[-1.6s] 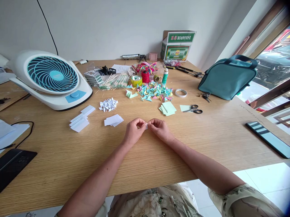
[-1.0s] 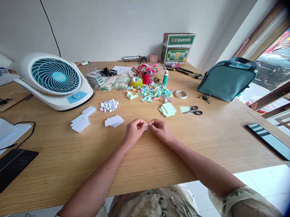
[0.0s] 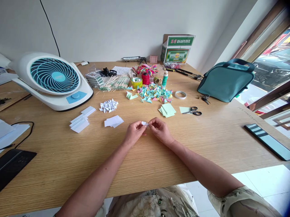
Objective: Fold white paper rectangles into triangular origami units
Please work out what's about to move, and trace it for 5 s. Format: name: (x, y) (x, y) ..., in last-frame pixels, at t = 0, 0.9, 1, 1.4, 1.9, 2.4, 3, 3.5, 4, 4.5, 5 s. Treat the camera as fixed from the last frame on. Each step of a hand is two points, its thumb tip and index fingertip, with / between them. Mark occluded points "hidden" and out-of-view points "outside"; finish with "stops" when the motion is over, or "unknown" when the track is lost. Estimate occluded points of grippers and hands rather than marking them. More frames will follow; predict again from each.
right hand: (149, 125)/(150, 126) (150, 127)/(148, 127) (150, 126)/(149, 126) (148, 126)/(149, 127) (150, 123)/(150, 127) (148, 124)/(150, 127) (149, 124)/(150, 127) (150, 122)/(150, 126) (149, 123)/(150, 126) (153, 119)/(149, 126) (148, 124)/(150, 127)

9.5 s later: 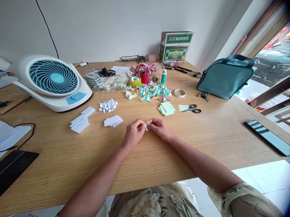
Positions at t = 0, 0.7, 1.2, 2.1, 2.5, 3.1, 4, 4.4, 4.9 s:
left hand: (144, 125)/(144, 129) (144, 126)/(144, 128) (145, 125)/(145, 127) (146, 124)/(145, 125) (146, 123)/(145, 123) (145, 122)/(145, 124) (146, 122)/(145, 126) (147, 124)/(144, 127) (148, 126)/(149, 125)

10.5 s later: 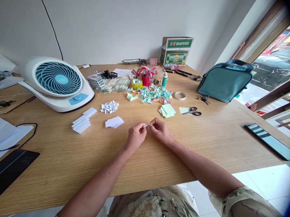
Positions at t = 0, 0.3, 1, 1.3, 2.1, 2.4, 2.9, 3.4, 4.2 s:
left hand: (147, 128)/(149, 128) (147, 128)/(148, 126) (146, 129)/(150, 125) (146, 129)/(147, 124) (145, 129)/(150, 121) (145, 130)/(150, 121) (149, 130)/(150, 121) (147, 130)/(151, 121) (147, 130)/(152, 121)

